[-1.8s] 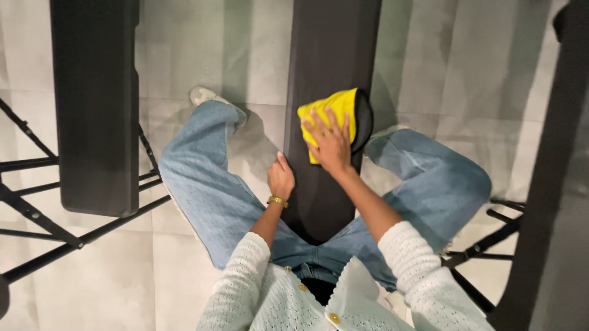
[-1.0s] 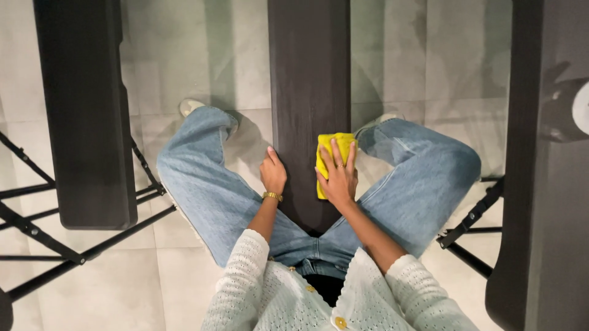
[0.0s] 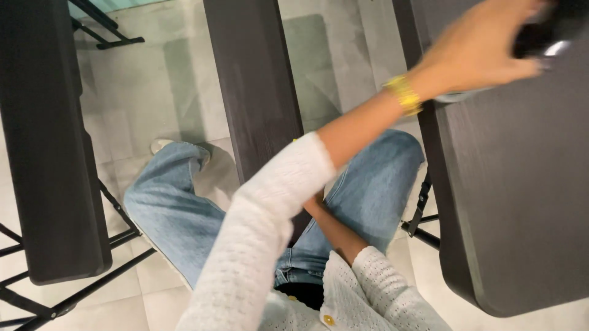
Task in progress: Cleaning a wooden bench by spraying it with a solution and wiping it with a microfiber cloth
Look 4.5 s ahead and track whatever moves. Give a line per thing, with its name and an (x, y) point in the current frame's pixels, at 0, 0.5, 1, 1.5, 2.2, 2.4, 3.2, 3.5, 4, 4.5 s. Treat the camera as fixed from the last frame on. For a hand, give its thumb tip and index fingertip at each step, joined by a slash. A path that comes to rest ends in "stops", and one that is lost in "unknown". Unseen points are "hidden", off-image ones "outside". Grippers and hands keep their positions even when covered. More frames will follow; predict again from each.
yellow microfiber cloth: (298, 177) (304, 160) (301, 159) (303, 151) (302, 191) (290, 234) (332, 309) (336, 300) (334, 210) (309, 217)
clear spray bottle with black trigger: (520, 51) (268, 156) (277, 183) (283, 171) (274, 223) (261, 235) (284, 286) (287, 292) (261, 306) (251, 286)
left hand: (532, 67)/(541, 10) (277, 155)/(260, 129) (287, 179)/(269, 157) (290, 162)/(281, 143) (277, 231)/(269, 203) (266, 249)/(256, 218) (301, 312)/(281, 296) (303, 315)/(288, 300) (280, 314)/(273, 317) (260, 306)/(276, 281)
right hand: (296, 169)/(305, 148) (292, 174)/(297, 149) (291, 171)/(296, 147) (293, 168)/(298, 142) (306, 196)/(299, 179) (295, 239)/(297, 208) (344, 318)/(335, 285) (338, 311)/(346, 278) (339, 212)/(352, 201) (306, 219)/(312, 207)

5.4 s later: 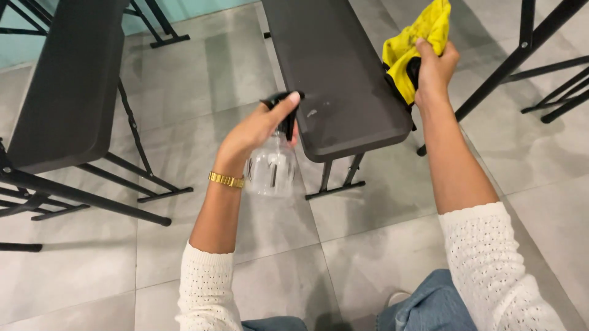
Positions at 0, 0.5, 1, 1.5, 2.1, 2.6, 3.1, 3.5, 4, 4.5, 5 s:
yellow microfiber cloth: (414, 51) (415, 44) (464, 33) (357, 94) (367, 95) (326, 61) (326, 134) (327, 135) (318, 97) (320, 69) (335, 118)
clear spray bottle with black trigger: (273, 154) (276, 142) (262, 130) (260, 132) (257, 127) (260, 120) (253, 122) (255, 123) (247, 120) (255, 119) (259, 114)
left hand: (295, 97)/(294, 127) (287, 85)/(291, 116) (270, 76)/(280, 105) (261, 87)/(270, 103) (260, 84)/(267, 103) (260, 79)/(269, 98) (251, 78)/(261, 98) (256, 80)/(265, 102) (242, 77)/(255, 95) (255, 77)/(266, 96) (259, 70)/(267, 87)
right hand: (422, 43)/(425, 39) (440, 19)/(448, 6) (421, 29)/(421, 25) (329, 105)/(326, 74) (351, 107)/(338, 80) (284, 69)/(280, 44) (308, 190)/(314, 169) (310, 193)/(315, 172) (286, 132)/(289, 118) (274, 58)/(289, 52) (302, 165)/(299, 144)

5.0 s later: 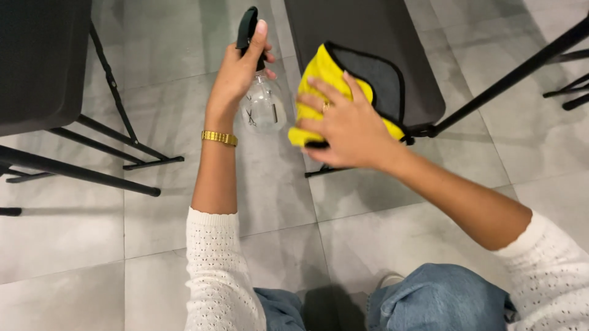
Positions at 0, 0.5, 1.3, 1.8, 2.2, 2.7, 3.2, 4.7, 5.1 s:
yellow microfiber cloth: (352, 97) (409, 101) (413, 87) (402, 94) (402, 61) (424, 94) (411, 63) (390, 42) (418, 102)
clear spray bottle with black trigger: (260, 85) (268, 87) (324, 65) (289, 71) (308, 62) (307, 61) (306, 56) (260, 67) (253, 62)
left hand: (263, 28)/(272, 50) (274, 27)/(283, 49) (337, 27)/(338, 9) (284, 22)/(297, 19) (301, 19)/(312, 7) (302, 15)/(312, 7) (299, 7)/(308, 1) (245, 18)/(256, 10) (220, 8)/(245, 0)
right hand: (308, 149)/(306, 125) (371, 122)/(378, 97) (378, 118)/(403, 77) (368, 109)/(386, 70) (395, 13)/(397, 32) (409, 70)/(424, 66) (397, 28)/(402, 44) (374, 20)/outside (403, 71)/(436, 55)

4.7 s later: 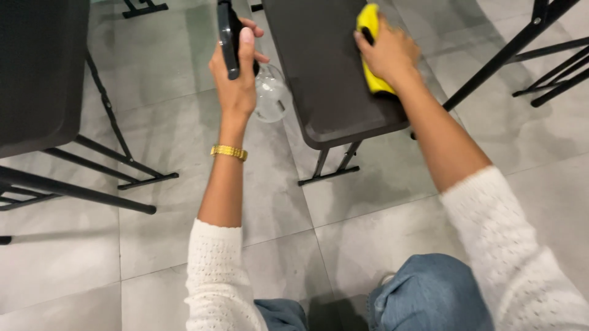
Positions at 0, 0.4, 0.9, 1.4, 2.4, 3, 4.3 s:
yellow microfiber cloth: (375, 53) (405, 104) (367, 113) (391, 103) (410, 109) (445, 156) (384, 53)
clear spray bottle with black trigger: (260, 78) (255, 73) (265, 75) (280, 108) (287, 122) (311, 137) (323, 99)
dark folding bench: (327, 46) (327, 46) (327, 46) (327, 46) (342, 53) (377, 73) (436, 35)
left hand: (246, 35)/(255, 28) (226, 27)/(246, 20) (249, 24)/(254, 22) (290, 63)/(288, 83) (314, 75)/(301, 83) (347, 98)/(331, 104) (333, 65)/(327, 67)
right hand: (358, 35)/(382, 10) (389, 78)/(417, 62) (331, 143)/(316, 99) (373, 81)/(397, 54) (403, 87)/(403, 86) (447, 137)/(445, 129) (356, 56)/(355, 47)

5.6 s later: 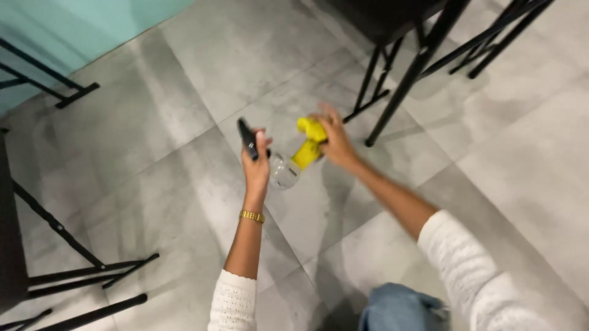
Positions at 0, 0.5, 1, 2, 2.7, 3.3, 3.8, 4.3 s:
yellow microfiber cloth: (310, 141) (442, 210) (544, 111) outside outside outside stops
clear spray bottle with black trigger: (274, 163) (372, 182) outside hidden hidden hidden outside outside
left hand: (265, 135)/(265, 131) (395, 165)/(378, 158) outside/(570, 145) unknown
right hand: (316, 138)/(316, 116) (476, 198)/(467, 193) unknown

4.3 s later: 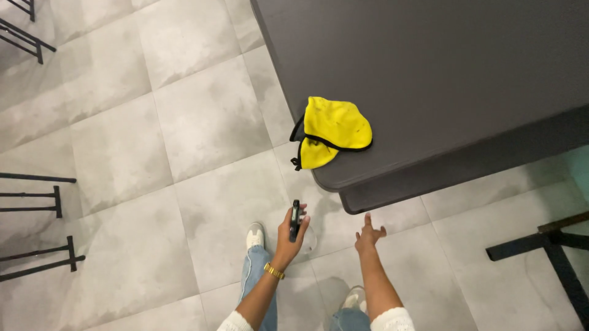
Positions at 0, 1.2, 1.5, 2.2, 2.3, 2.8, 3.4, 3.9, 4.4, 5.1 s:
clear spray bottle with black trigger: (301, 230) (361, 282) (372, 286) (385, 297) (387, 296) (435, 292) (436, 295) (426, 296) (402, 311) (390, 310)
dark folding bench: (465, 165) (433, 250) (433, 252) (442, 255) stops
left hand: (308, 218)/(305, 207) (376, 273)/(373, 261) (386, 276)/(386, 266) (392, 307)/(391, 284) (395, 308)/(394, 283) (439, 314)/(439, 271) (456, 317)/(451, 275) (452, 313)/(441, 279) (417, 313)/(412, 293) (389, 289)/(381, 287)
right hand: (383, 235)/(381, 234) outside/(361, 330) (393, 303)/(413, 309) (375, 307)/(408, 296) (368, 304)/(407, 291) (433, 280)/(441, 273) (449, 280)/(446, 281) (442, 279)/(440, 280) (412, 289)/(414, 291) (402, 292)/(398, 295)

